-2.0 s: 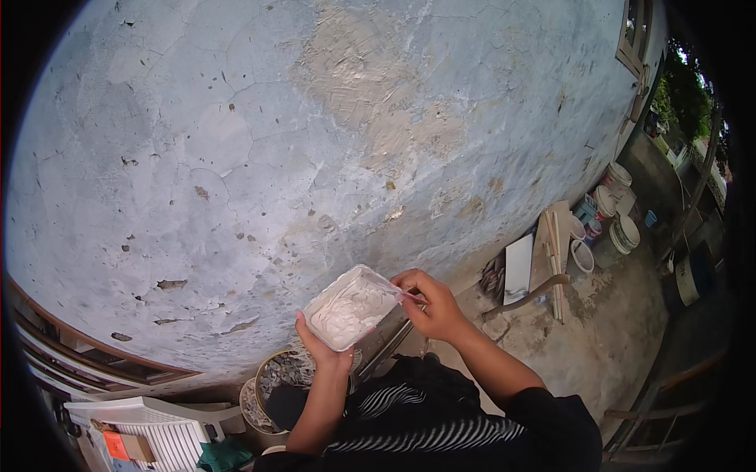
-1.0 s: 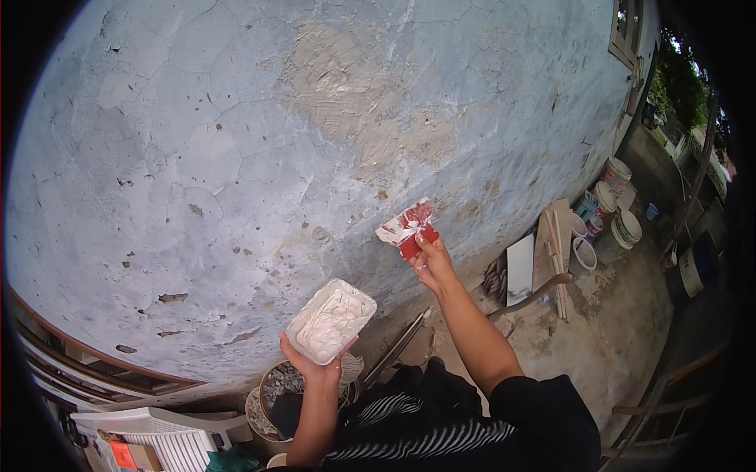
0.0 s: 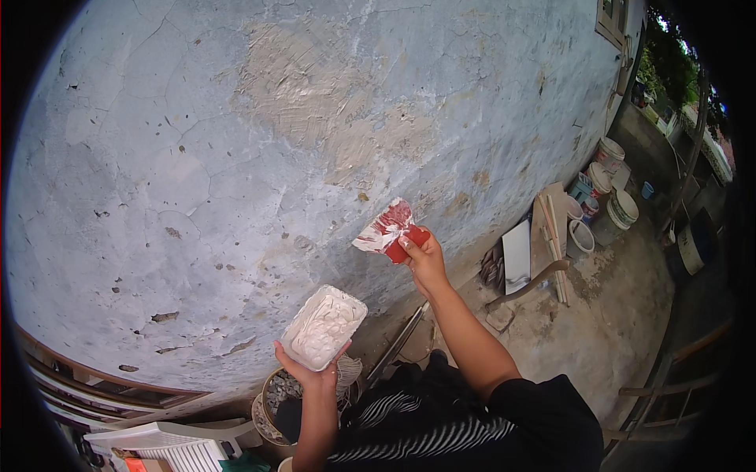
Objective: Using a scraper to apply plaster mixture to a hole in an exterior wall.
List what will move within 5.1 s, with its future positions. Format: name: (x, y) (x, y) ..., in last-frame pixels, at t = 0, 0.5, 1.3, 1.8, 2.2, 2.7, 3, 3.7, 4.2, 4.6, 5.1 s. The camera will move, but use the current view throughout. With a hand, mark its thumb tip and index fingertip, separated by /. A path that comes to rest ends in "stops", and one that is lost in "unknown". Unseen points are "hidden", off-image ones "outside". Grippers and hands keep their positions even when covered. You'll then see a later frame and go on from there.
rectangular plastic tub of plaster: (323, 328) (322, 331) (333, 333) (341, 334) (339, 331) (333, 332) (334, 332) (337, 330) (335, 332) stops
red plastic scraper: (392, 231) (424, 244) (371, 303) (380, 298) (432, 232) (423, 219) (428, 222) (410, 207) (425, 230) (404, 230) (403, 214)
right hand: (403, 237)/(405, 232) (434, 249)/(436, 245) (384, 308)/(385, 302) (392, 291)/(387, 287) (440, 237)/(439, 231) (428, 220)/(431, 216) (434, 223)/(435, 219) (409, 207)/(413, 204) (426, 231)/(428, 221) (403, 229)/(405, 222) (410, 204)/(406, 208)

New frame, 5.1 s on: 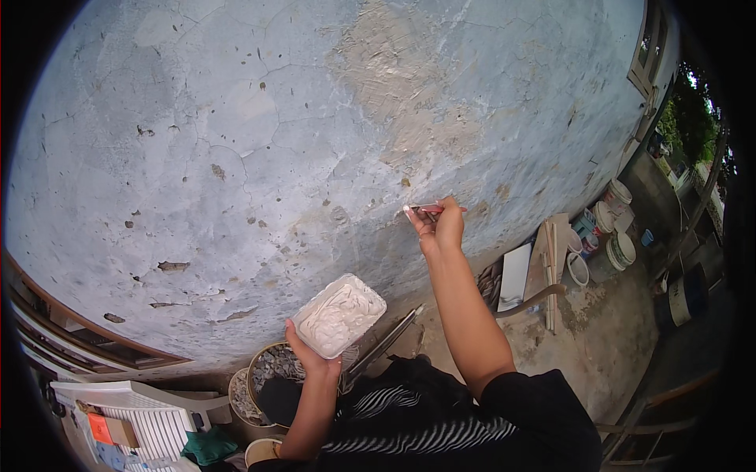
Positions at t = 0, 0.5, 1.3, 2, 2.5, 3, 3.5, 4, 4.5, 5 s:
rectangular plastic tub of plaster: (339, 316) (337, 318) (341, 315) (330, 313) (304, 322) (305, 321) (305, 322) (305, 323) (309, 320) (339, 315)
red plastic scraper: (430, 209) (447, 230) (444, 204) (402, 221) (386, 250) (371, 235) (394, 236) (452, 212) (384, 238) (412, 268)
left hand: (286, 321)/(319, 302) (285, 324)/(316, 303) (289, 319)/(321, 301) (278, 320)/(310, 299) (256, 334)/(282, 312) (257, 332)/(282, 309) (257, 332)/(283, 310) (258, 334)/(283, 312) (258, 330)/(285, 307) (282, 317)/(315, 299)
right hand: (438, 200)/(433, 204) (452, 228)/(446, 222) (449, 193)/(447, 197) (398, 240)/(406, 236) (386, 269)/(395, 266) (362, 257)/(374, 253) (406, 246)/(413, 243) (448, 231)/(458, 233) (380, 264)/(388, 258) (423, 278)/(428, 275)

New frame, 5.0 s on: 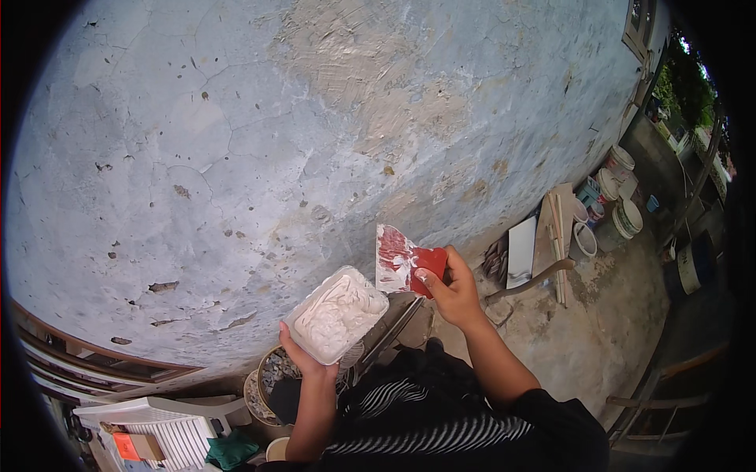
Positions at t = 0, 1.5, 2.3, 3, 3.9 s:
rectangular plastic tub of plaster: (337, 315) (317, 314) (316, 316) (312, 324) (332, 309)
red plastic scraper: (406, 262) (415, 240) (407, 238) (398, 241) (413, 253)
left hand: (278, 323)/(311, 300) (264, 329)/(295, 302) (263, 334)/(290, 306) (261, 341)/(289, 312) (275, 321)/(305, 296)
right hand: (418, 272)/(424, 268) (428, 241)/(429, 233) (422, 237)/(422, 230) (411, 237)/(411, 232) (431, 253)/(430, 248)

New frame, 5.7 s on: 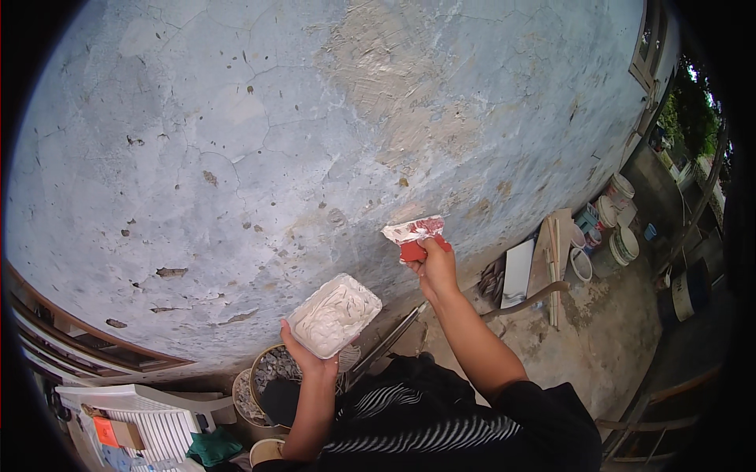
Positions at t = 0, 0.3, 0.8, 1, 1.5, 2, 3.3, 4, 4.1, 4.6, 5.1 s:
right hand: (420, 241)/(414, 236) (415, 221)/(408, 217) (434, 243)/(429, 236) (419, 238)/(414, 233) (430, 244)/(424, 237) (425, 237)/(419, 233) (418, 224)/(413, 223) (423, 226)/(419, 224) (427, 221)/(422, 218) (421, 232)/(418, 232) (426, 227)/(427, 230)

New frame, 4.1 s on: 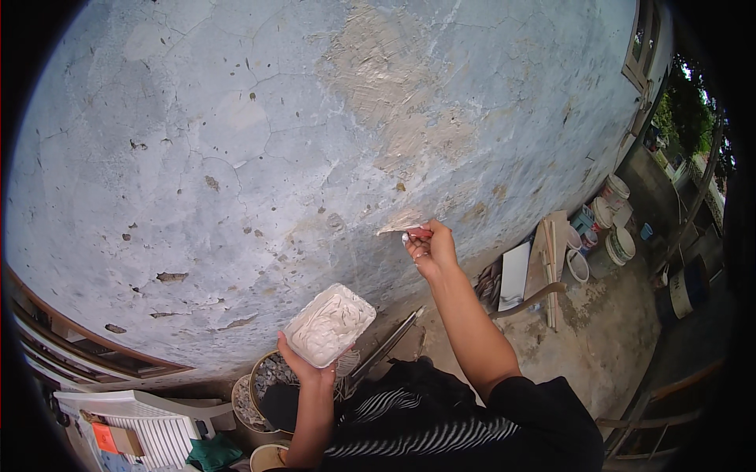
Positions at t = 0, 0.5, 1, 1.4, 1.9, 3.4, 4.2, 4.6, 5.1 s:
red plastic scraper: (408, 230) (403, 238) (406, 235) (410, 231) (406, 236) (410, 235) (408, 236) (411, 233) (414, 245)
right hand: (423, 225)/(418, 222) (418, 236)/(415, 237) (423, 231)/(424, 234) (427, 225)/(428, 229) (422, 233)/(419, 234) (426, 231)/(421, 231) (430, 233)/(429, 235) (428, 231)/(424, 230) (426, 240)/(421, 238)

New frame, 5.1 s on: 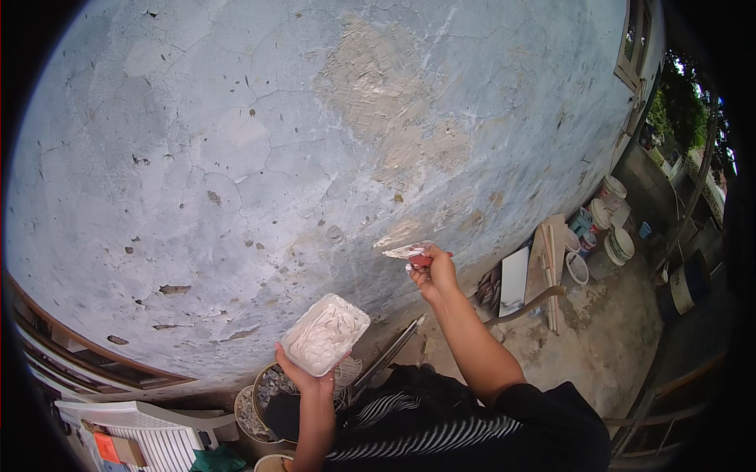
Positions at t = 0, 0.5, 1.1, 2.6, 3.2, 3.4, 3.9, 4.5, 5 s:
rectangular plastic tub of plaster: (325, 335) (327, 337) (328, 337) (326, 340) (323, 338) (324, 338) (324, 340) (325, 342) (341, 333)
red plastic scraper: (415, 254) (419, 233) (409, 239) (419, 243) (414, 223) (417, 220) (430, 239) (427, 214) (470, 239)
left hand: (274, 345)/(303, 322) (275, 347)/(305, 323) (277, 344)/(309, 323) (274, 349)/(305, 326) (273, 347)/(304, 326) (274, 347)/(304, 325) (273, 350)/(303, 327) (274, 349)/(305, 326) (287, 339)/(321, 318)
right hand: (426, 248)/(421, 247) (430, 234)/(427, 232) (417, 242)/(413, 237) (426, 239)/(421, 238) (424, 211)/(429, 217) (426, 210)/(430, 216) (443, 238)/(439, 235) (439, 217)/(434, 211) (478, 248)/(474, 238)

